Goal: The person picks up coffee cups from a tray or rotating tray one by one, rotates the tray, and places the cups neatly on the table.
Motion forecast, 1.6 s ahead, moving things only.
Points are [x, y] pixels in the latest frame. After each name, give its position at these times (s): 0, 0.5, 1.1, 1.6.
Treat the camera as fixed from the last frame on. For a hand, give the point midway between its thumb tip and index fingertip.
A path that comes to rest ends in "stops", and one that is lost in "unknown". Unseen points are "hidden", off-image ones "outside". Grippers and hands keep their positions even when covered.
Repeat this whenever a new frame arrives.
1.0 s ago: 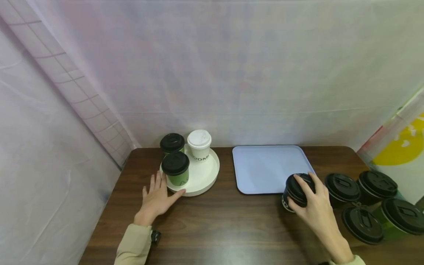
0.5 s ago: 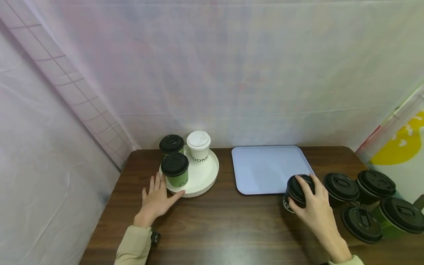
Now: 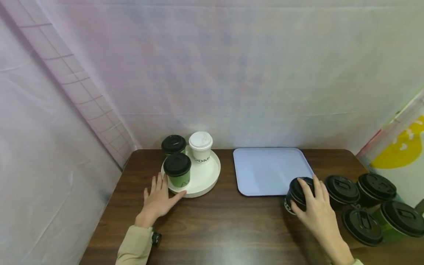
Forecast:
right hand: [293, 190] [290, 189] [221, 170] [189, 167]

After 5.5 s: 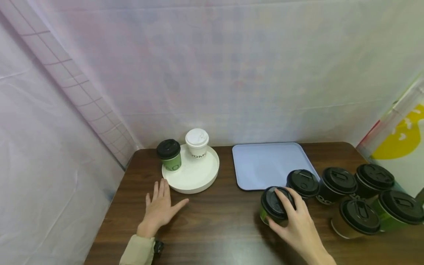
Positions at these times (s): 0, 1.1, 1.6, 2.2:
green paper cup with black lid: [276, 206] [309, 218] [313, 217] [315, 218]
right hand: [269, 202] [302, 212] [307, 213] [319, 209]

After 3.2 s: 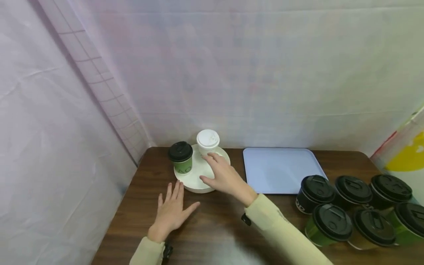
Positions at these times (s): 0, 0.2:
right hand: [200, 167] [190, 162]

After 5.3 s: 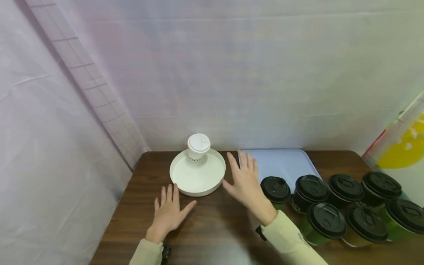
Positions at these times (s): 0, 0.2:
right hand: [223, 166] [207, 156]

